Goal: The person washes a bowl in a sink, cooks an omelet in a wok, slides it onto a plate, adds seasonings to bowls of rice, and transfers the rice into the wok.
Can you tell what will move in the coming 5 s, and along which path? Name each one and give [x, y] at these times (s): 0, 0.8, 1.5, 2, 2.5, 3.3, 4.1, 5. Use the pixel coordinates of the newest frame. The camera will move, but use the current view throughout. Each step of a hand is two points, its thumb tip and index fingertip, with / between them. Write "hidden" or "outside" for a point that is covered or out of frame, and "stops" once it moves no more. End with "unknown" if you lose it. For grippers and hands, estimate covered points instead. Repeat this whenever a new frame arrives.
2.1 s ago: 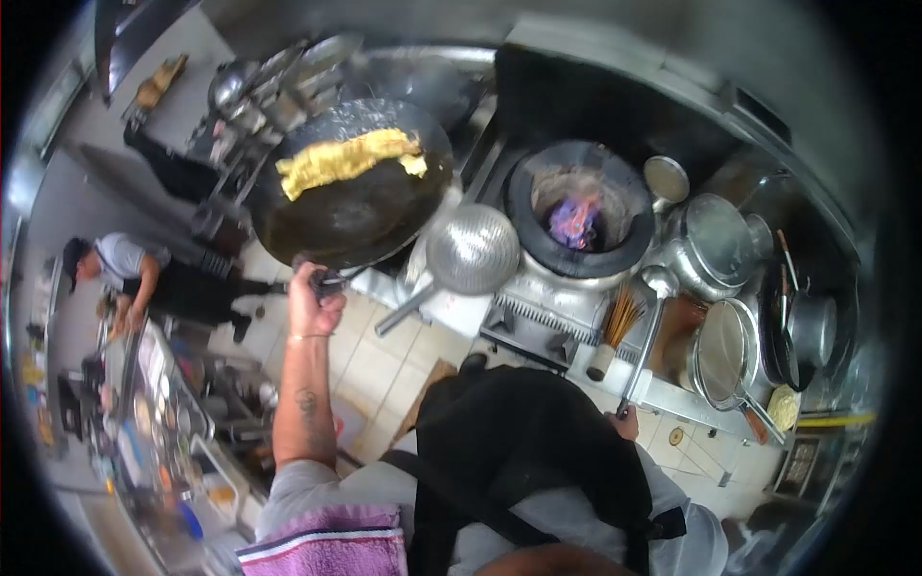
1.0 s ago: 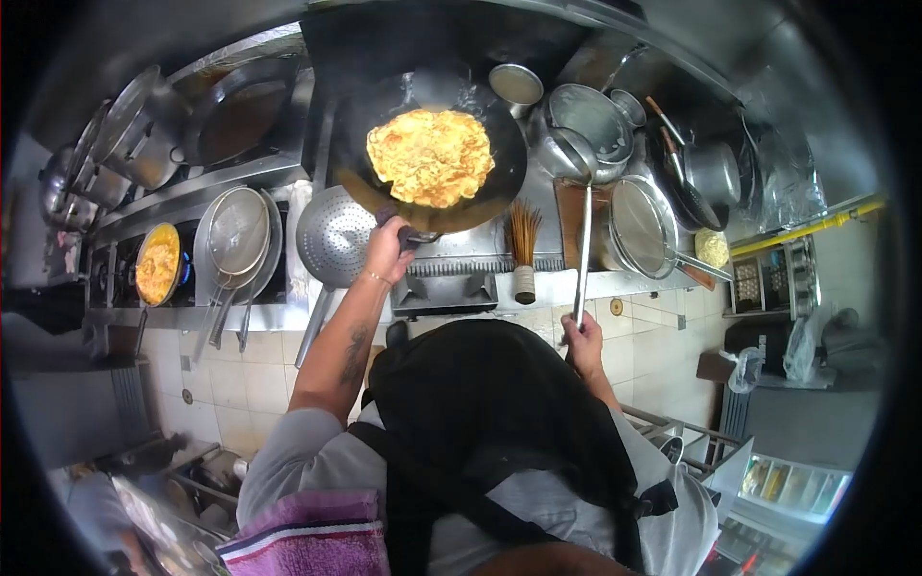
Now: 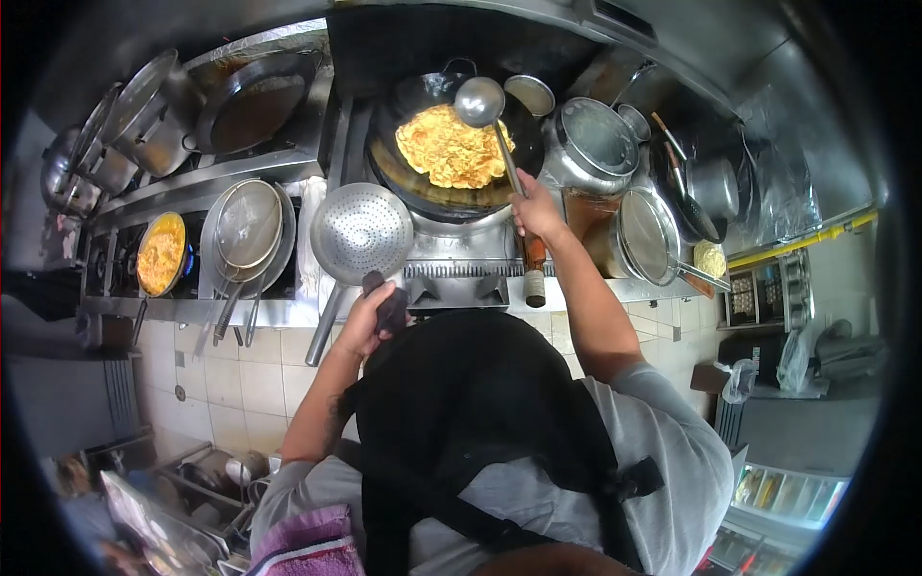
long steel ladle with wooden grip: [507, 161] [487, 162] [517, 184] [535, 191] [528, 192] [481, 169] [528, 167] [508, 156]
small dark cloth: [388, 304] [368, 312] [383, 305] stops
left hand: [391, 277]/[398, 292] [366, 284]/[378, 296] [384, 280]/[392, 293] stops
right hand: [511, 194]/[519, 167] [496, 195]/[498, 168] [529, 226]/[531, 196] [550, 235]/[550, 207] [544, 236]/[543, 207] [492, 204]/[492, 178] [535, 199]/[537, 172] [509, 183]/[514, 154]

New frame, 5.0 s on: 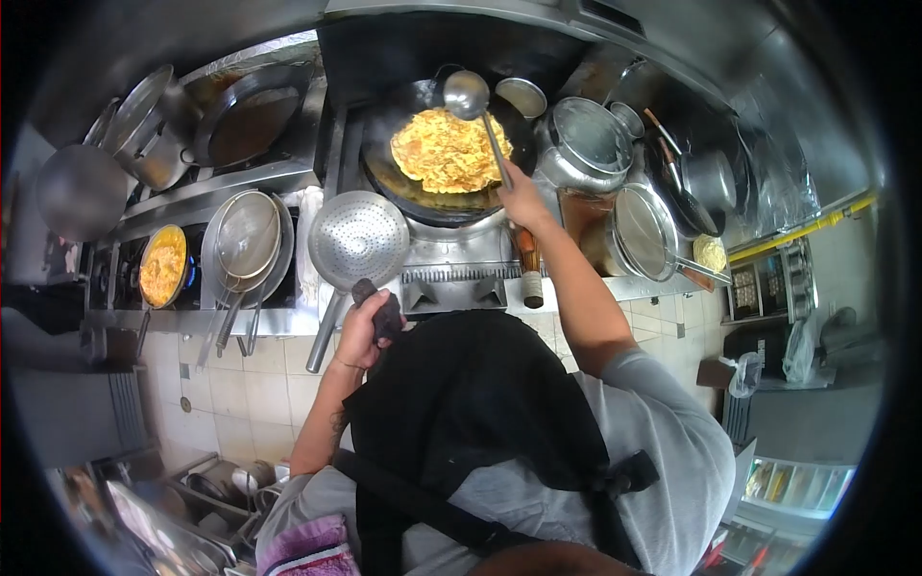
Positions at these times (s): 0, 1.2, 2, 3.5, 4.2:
black wok: [449, 151] [449, 151] [454, 147] [455, 150] [447, 186]
large omelet: [449, 151] [449, 151] [455, 147] [456, 146] [451, 179]
long steel ladle with wooden grip: [498, 158] [542, 195] [560, 260] [565, 258] [569, 256]
small dark cloth: [382, 312] [415, 251] [443, 215] [442, 212] [402, 295]
left hand: [383, 285]/[392, 298] [409, 220]/[423, 240] [447, 191]/[452, 200] [447, 194]/[448, 199] [402, 276]/[407, 284]
right hand: [501, 185]/[504, 156] [554, 253]/[563, 215] [551, 326]/[570, 290] [563, 323]/[571, 291] [568, 316]/[578, 285]

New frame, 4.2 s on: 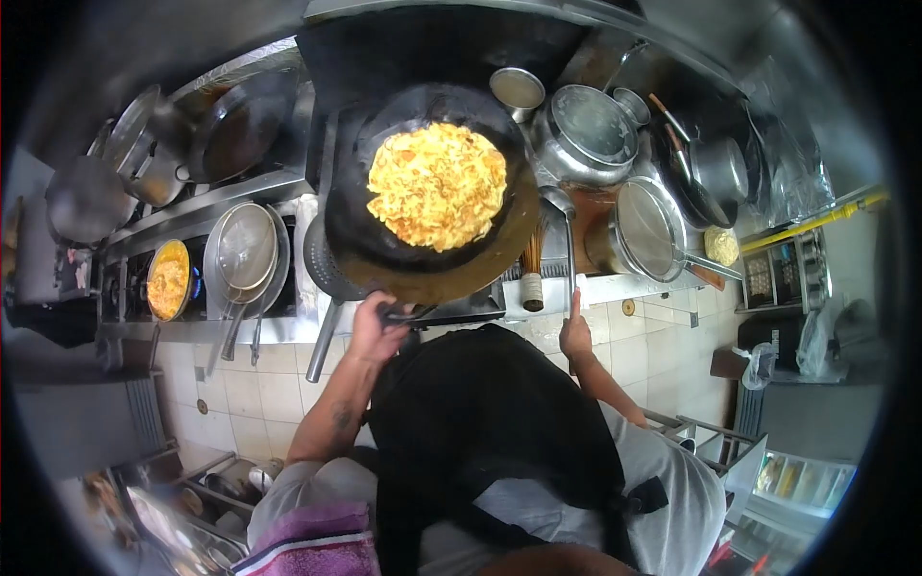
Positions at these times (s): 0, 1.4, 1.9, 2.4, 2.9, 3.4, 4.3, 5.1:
black wok: [431, 196] [192, 296] [291, 424] [332, 304] [319, 281] [282, 265] [276, 210] [439, 145]
large omelet: [436, 186] [141, 188] [280, 400] [318, 280] [325, 256] [342, 249] [352, 244] [352, 244]
long steel ladle with wooden grip: [571, 256] [579, 259] [583, 264] [433, 198] [391, 208] [359, 201] [379, 136] [593, 228]
small dark cloth: [389, 311] [224, 386] [332, 488] [346, 392] [325, 354] [301, 346] [288, 321] [420, 213]
left hand: [388, 292]/[394, 299] [219, 368]/[224, 375] [315, 475]/[326, 478] [342, 377]/[350, 380] [336, 346]/[338, 342] [312, 341]/[307, 335] [304, 315]/[273, 323] [429, 197]/[431, 208]
right hand: [569, 318]/[580, 287] [582, 320]/[590, 288] [588, 322]/[598, 294] [466, 234]/[451, 192] [415, 231]/[402, 193] [378, 227]/[369, 193] [392, 175]/[389, 129] [582, 283]/[597, 254]

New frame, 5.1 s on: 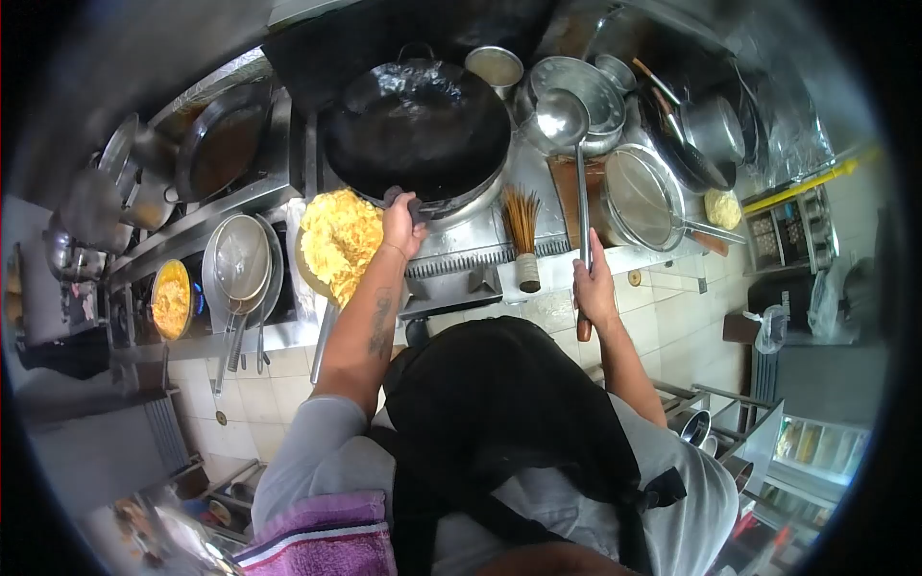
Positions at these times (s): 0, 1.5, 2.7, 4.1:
large omelet: [341, 239] [295, 179] [577, 470] outside
long steel ladle with wooden grip: [582, 202] [556, 244] stops
perforated steel skimmer: [317, 256] [244, 221] [561, 567] outside
small dark cloth: [405, 204] [276, 323] [448, 526] outside
left hand: [412, 188]/[415, 198] [281, 318]/[285, 307] [453, 532]/[466, 527] outside
right hand: [577, 259]/[590, 229] [484, 422]/[499, 398] outside outside

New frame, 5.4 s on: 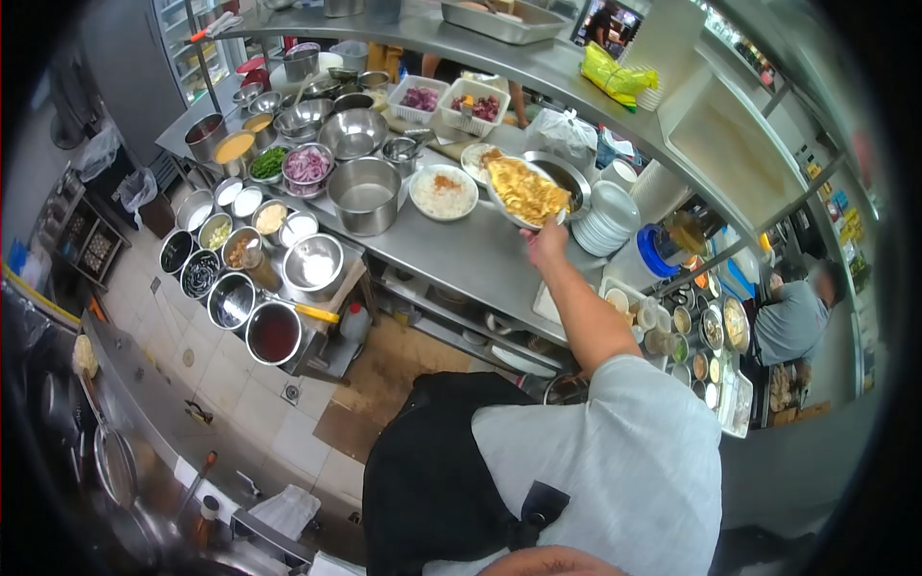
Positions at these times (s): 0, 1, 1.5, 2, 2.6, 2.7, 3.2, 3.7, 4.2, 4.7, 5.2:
large omelet: [526, 190] hidden hidden [623, 128] hidden hidden hidden hidden hidden hidden hidden
long steel ladle with wooden grip: [189, 494] [189, 494] [189, 494] [189, 494] [189, 494] [189, 494] [189, 494] [189, 494] [176, 504] outside outside
white plate: [524, 194] hidden hidden [619, 130] hidden hidden hidden hidden hidden hidden hidden
left hand: [271, 510]/[275, 504] [363, 280]/[362, 285] [363, 304]/[360, 312] [344, 473]/[342, 481] outside outside outside outside outside outside outside
right hand: [550, 208]/[541, 206] [626, 140]/[622, 139] [626, 140]/[621, 139] [629, 142]/[624, 143] [519, 114]/[519, 109] [455, 117]/[454, 106] [243, 443]/[226, 447] unknown

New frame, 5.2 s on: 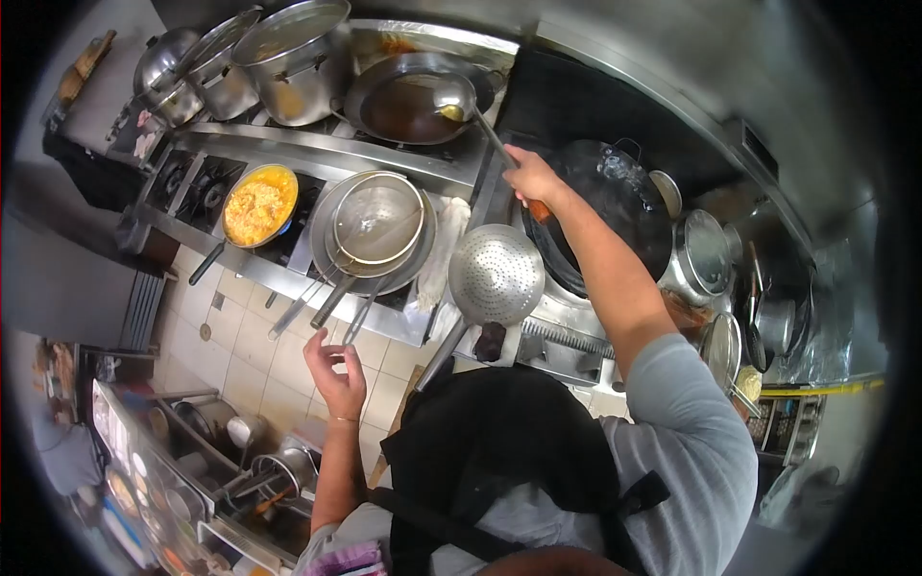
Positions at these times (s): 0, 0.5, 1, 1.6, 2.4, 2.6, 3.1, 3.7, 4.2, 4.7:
long steel ladle with wooden grip: [494, 141] [585, 164] [672, 263] [681, 336] [650, 394] stops
large white bowl of seasoned rice: outside outside outside outside outside outside outside outside outside [638, 540]
left hand: [350, 345]/[323, 327] [394, 340]/[371, 317] [512, 365]/[512, 337] [585, 407]/[589, 405] [582, 392]/[579, 388] [581, 393]/[577, 390] outside outside outside [660, 519]/[656, 516]
right hand: [506, 171]/[506, 143] [613, 191]/[602, 171] [664, 294]/[679, 270] [655, 386]/[678, 363] [460, 562]/[477, 568] outside outside outside outside outside

